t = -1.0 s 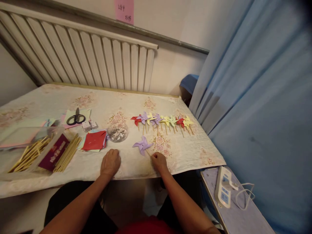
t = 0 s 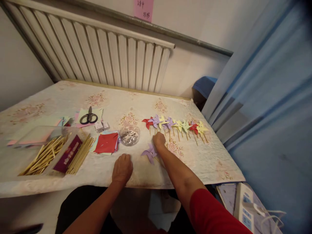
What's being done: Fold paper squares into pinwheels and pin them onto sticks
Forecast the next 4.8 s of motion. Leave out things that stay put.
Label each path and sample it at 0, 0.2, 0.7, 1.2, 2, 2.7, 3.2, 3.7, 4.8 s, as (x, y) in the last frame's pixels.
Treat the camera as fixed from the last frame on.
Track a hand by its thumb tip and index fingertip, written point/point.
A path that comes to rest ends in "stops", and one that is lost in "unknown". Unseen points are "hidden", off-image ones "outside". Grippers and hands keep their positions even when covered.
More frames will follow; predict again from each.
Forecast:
purple paper pinwheel: (155, 121) (157, 120) (166, 114) (173, 120) (165, 118) (153, 120) (150, 121) (148, 121) (141, 119)
right hand: (156, 136)/(156, 135) (156, 135)/(156, 135) (162, 131)/(160, 133) (167, 136)/(165, 137) (161, 135)/(160, 137) (155, 135)/(155, 136) (154, 135)/(154, 136) (154, 137)/(154, 137) (146, 135)/(146, 134)

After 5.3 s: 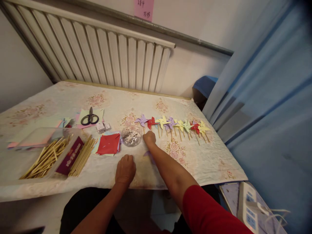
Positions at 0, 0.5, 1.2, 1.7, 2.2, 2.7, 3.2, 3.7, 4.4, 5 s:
yellow paper pinwheel: (163, 121) (163, 121) (163, 121) (163, 121) (163, 121) (163, 121) (163, 121) (178, 116) (196, 133) (205, 138)
right hand: (146, 136)/(146, 135) (145, 136)/(146, 135) (172, 159)/(171, 162) (171, 168)/(170, 169) (171, 168)/(170, 170) (167, 138)/(164, 139) (162, 133)/(162, 132) (175, 129)/(173, 130) (190, 147)/(188, 148) (195, 149)/(193, 151)

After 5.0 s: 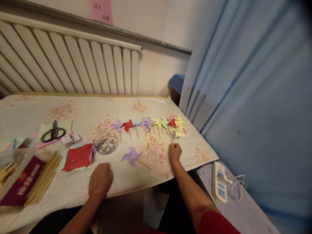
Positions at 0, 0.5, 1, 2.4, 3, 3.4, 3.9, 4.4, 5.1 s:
yellow paper pinwheel: (178, 131) (186, 134) (184, 133) (182, 125) (179, 124) stops
right hand: (173, 144)/(171, 146) (179, 145)/(178, 147) (177, 145)/(176, 147) (184, 138)/(182, 139) (182, 135)/(181, 136) (182, 137)/(182, 137) (184, 143)/(181, 143) (175, 145)/(172, 145) (160, 142)/(158, 143)

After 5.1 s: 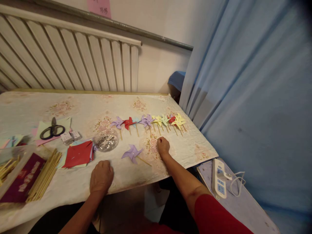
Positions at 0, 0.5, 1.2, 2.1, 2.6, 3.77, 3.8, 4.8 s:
purple paper pinwheel: (148, 120) (148, 120) (150, 119) (172, 119) (170, 120) stops
right hand: (160, 140)/(158, 141) (152, 134)/(152, 135) (155, 136)/(154, 138) (176, 136)/(175, 137) (174, 135)/(174, 136) (171, 149)/(168, 151) (170, 150)/(167, 151) (163, 154)/(162, 155)

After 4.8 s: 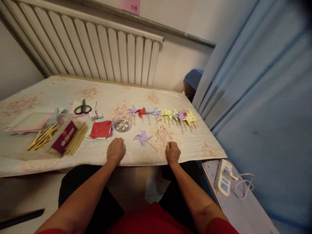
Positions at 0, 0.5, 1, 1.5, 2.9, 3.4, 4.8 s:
purple paper pinwheel: (143, 137) (143, 137) (143, 137) (143, 137) (160, 112) stops
right hand: (170, 144)/(169, 144) (169, 145)/(167, 144) (157, 147)/(157, 150) (156, 149)/(155, 150) (162, 124)/(161, 125) (161, 124)/(161, 125) (152, 141)/(151, 143)

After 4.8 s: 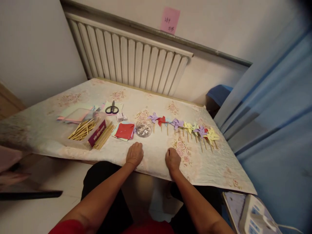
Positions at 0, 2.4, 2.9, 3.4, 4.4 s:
red and purple paper squares: (125, 131) (124, 131) (126, 126) (131, 120) (151, 134)
left hand: (140, 149)/(141, 149) (151, 148)/(150, 149) unknown
right hand: (170, 152)/(168, 153) (126, 135)/(124, 136) (132, 123)/(130, 125) (136, 119)/(136, 121) (156, 138)/(157, 137)

